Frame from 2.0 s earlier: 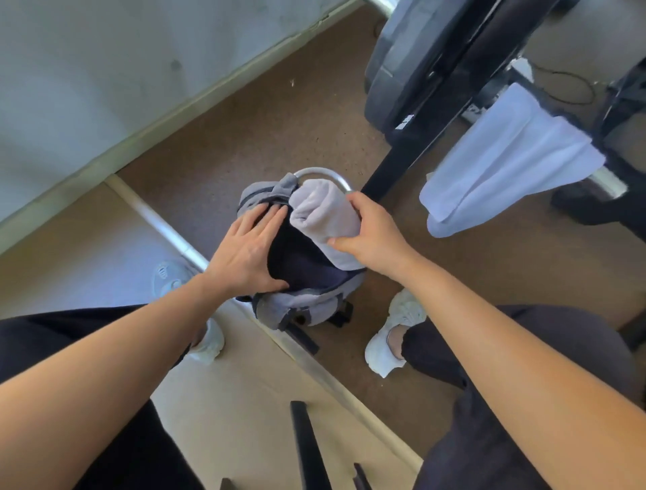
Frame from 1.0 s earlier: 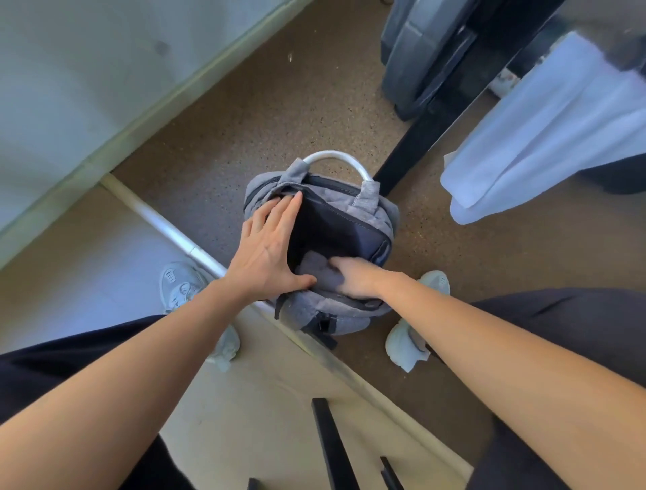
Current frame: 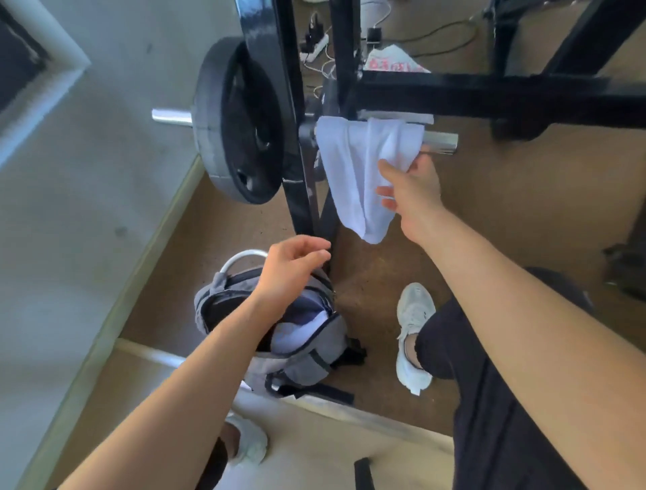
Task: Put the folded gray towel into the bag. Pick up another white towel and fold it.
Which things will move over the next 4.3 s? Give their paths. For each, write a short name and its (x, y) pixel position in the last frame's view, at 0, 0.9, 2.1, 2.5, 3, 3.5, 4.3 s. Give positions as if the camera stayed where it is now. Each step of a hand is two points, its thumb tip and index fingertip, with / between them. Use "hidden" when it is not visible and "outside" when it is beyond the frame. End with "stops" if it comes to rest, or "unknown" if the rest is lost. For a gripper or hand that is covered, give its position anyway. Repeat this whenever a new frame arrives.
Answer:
white towel: (365, 170) (358, 325) (247, 422) (256, 404) outside (265, 370) (275, 320)
left hand: (325, 254)/(329, 247) (324, 332)/(343, 332) (77, 485)/outside (64, 471)/(78, 470) outside (117, 415)/(129, 423) (169, 326)/(164, 313)
right hand: (380, 158)/(390, 153) (367, 389)/(350, 344) (329, 384)/(312, 355) (328, 371)/(310, 336) (372, 468)/(358, 457) (337, 318)/(330, 307) (315, 273)/(317, 239)

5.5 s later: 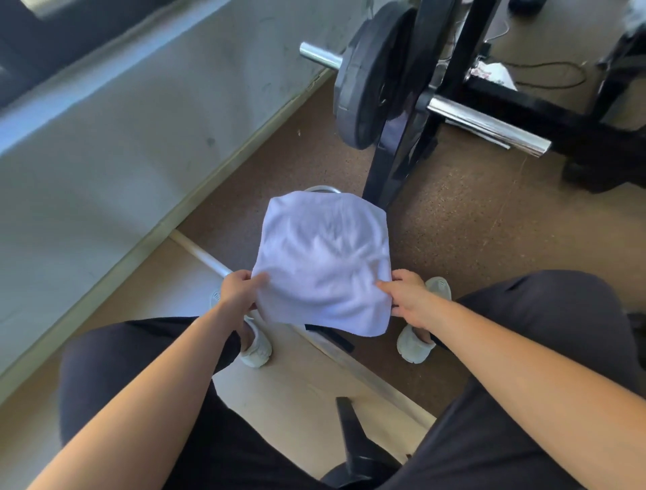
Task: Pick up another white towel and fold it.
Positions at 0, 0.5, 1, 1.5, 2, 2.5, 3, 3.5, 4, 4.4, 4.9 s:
white towel: (323, 261) (325, 249) (327, 249) (328, 246) (323, 238) (320, 226) (310, 211) (317, 228) (341, 249) (335, 306) (337, 299)
left hand: (264, 276)/(256, 282) (256, 245)/(250, 235) (275, 286)/(260, 298) (285, 269)/(290, 271) (287, 269)/(291, 270) (258, 243)/(258, 264) (201, 139)/(203, 175) (207, 190)/(201, 195) (236, 213)/(232, 222) (252, 257)/(249, 281) (321, 284)/(311, 298)
right hand: (375, 281)/(376, 279) (391, 257)/(387, 253) (382, 300)/(380, 293) (368, 289)/(367, 283) (379, 246)/(375, 238) (391, 224)/(398, 211) (401, 176)/(405, 147) (410, 182)/(412, 191) (433, 188)/(427, 203) (409, 239)/(408, 248) (354, 279)/(359, 284)

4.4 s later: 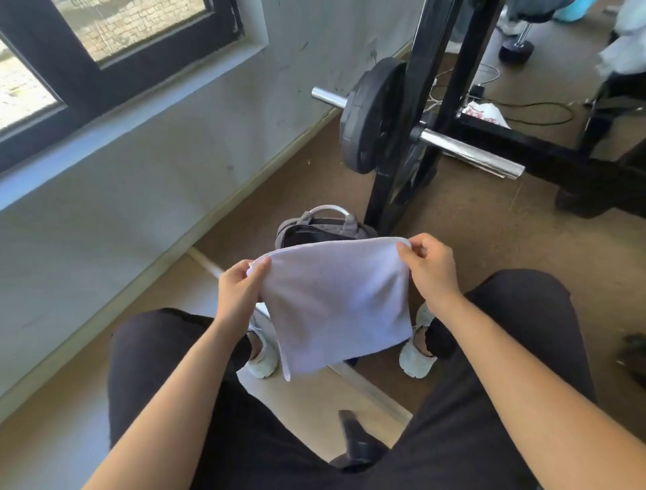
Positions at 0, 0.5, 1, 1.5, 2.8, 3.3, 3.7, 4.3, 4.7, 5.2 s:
white towel: (338, 301) (340, 296) (336, 308) (338, 308) (319, 284) (345, 282) (338, 277) (338, 271) (338, 273) (333, 260)
left hand: (267, 258)/(264, 279) (326, 282)/(318, 294) (333, 283)/(322, 297) (335, 287)/(343, 296) (276, 240)/(297, 245) (329, 275)/(330, 282) (325, 268)/(317, 268) (323, 267)/(318, 250) (321, 285)/(310, 255) (313, 273)/(309, 239)
right hand: (402, 244)/(401, 252) (355, 279)/(360, 283) (344, 289)/(343, 289) (341, 295)/(347, 288) (342, 285)/(337, 283) (361, 257)/(354, 258) (360, 250)/(369, 263) (355, 263)/(355, 241) (353, 270)/(357, 242) (362, 261)/(354, 235)

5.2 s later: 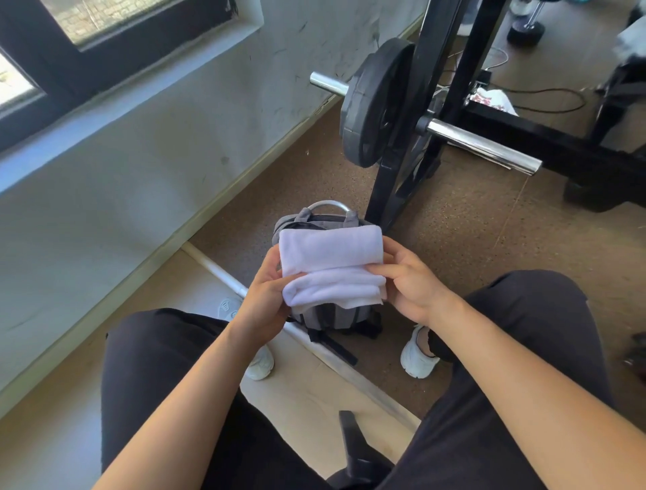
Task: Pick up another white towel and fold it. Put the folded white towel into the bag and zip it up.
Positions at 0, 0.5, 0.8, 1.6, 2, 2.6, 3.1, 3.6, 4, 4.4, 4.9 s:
white towel: (332, 266) (332, 270) (331, 286) (325, 258) (346, 257) (337, 256) (351, 219) (329, 260) (324, 267) (333, 279) (329, 265)
gray backpack: (328, 313) (328, 313) (328, 313) (328, 313) (328, 313) (328, 313) (317, 254) (318, 260) (318, 258) stops
left hand: (310, 279)/(306, 242) (306, 280)/(318, 254) (306, 267)/(308, 284) (321, 283)/(320, 257) (351, 280)/(337, 274) (332, 275)/(328, 246) (309, 255)/(308, 237) (319, 291)/(305, 232) (318, 297)/(311, 235) (319, 294)/(311, 237) (318, 291)/(314, 240)
right hand: (364, 266)/(355, 238) (370, 268)/(358, 245) (376, 252)/(364, 267) (362, 256)/(371, 232) (339, 270)/(339, 257) (346, 277)/(348, 213) (348, 235)/(357, 217) (341, 268)/(345, 258) (349, 270)/(335, 252) (346, 288)/(345, 273) (339, 285)/(321, 273)

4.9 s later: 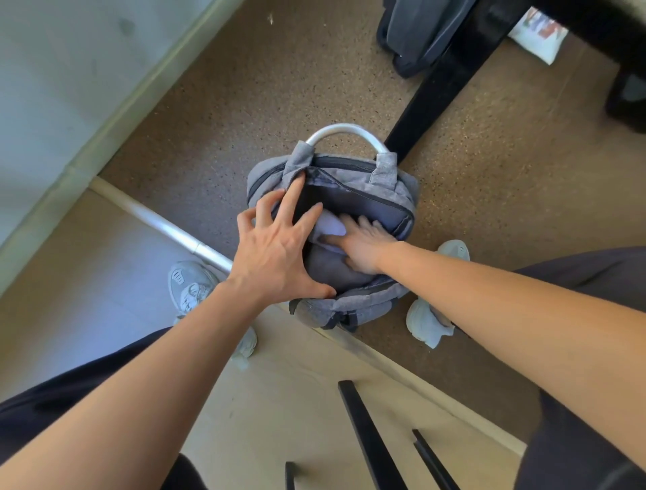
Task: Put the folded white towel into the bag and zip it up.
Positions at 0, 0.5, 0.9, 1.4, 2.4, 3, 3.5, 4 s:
white towel: (330, 227) (335, 234) (333, 234) (345, 235) (340, 230) (340, 230) hidden hidden
gray backpack: (333, 242) (332, 240) (336, 236) (336, 236) (337, 222) (343, 228) (340, 229) (338, 237)
left hand: (333, 295)/(318, 203) (333, 294)/(317, 203) (335, 290)/(320, 198) (333, 287)/(318, 198) (265, 216)/(267, 228) (274, 221)/(261, 239) (248, 228)/(244, 243) (246, 232)/(247, 252)
right hand: (346, 255)/(318, 237) (363, 279)/(322, 234) (368, 272)/(332, 224) (328, 282)/(304, 250) (346, 277)/(343, 262) (341, 284)/(341, 273) (370, 216)/(380, 217) (363, 213)/(374, 214)

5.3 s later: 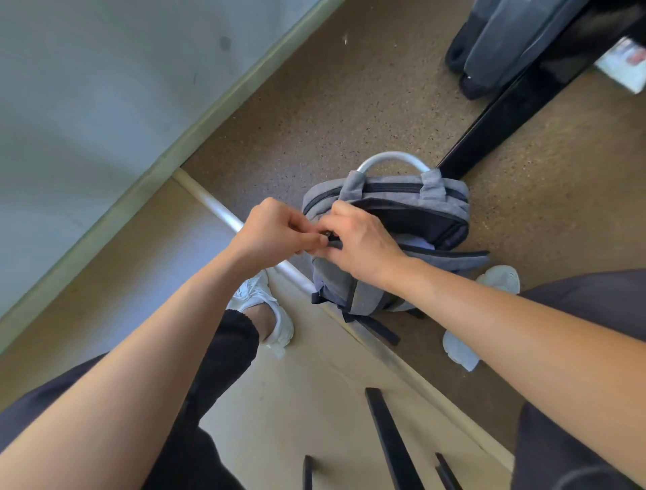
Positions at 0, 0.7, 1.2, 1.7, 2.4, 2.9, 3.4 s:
gray backpack: (389, 242) (383, 243) (387, 243) (388, 238) (391, 237) (373, 237) (395, 242)
left hand: (325, 241)/(316, 246) (313, 250)/(296, 252) (385, 251)/(380, 214) (361, 214)/(369, 204) (444, 220)/(442, 209) (439, 223)/(436, 216) (435, 229)/(447, 213)
right hand: (316, 249)/(319, 235) (365, 204)/(360, 202) (404, 206)/(409, 207) (473, 207)/(476, 209) (485, 210)/(481, 225) (453, 241)/(449, 252) (479, 233)/(470, 238)

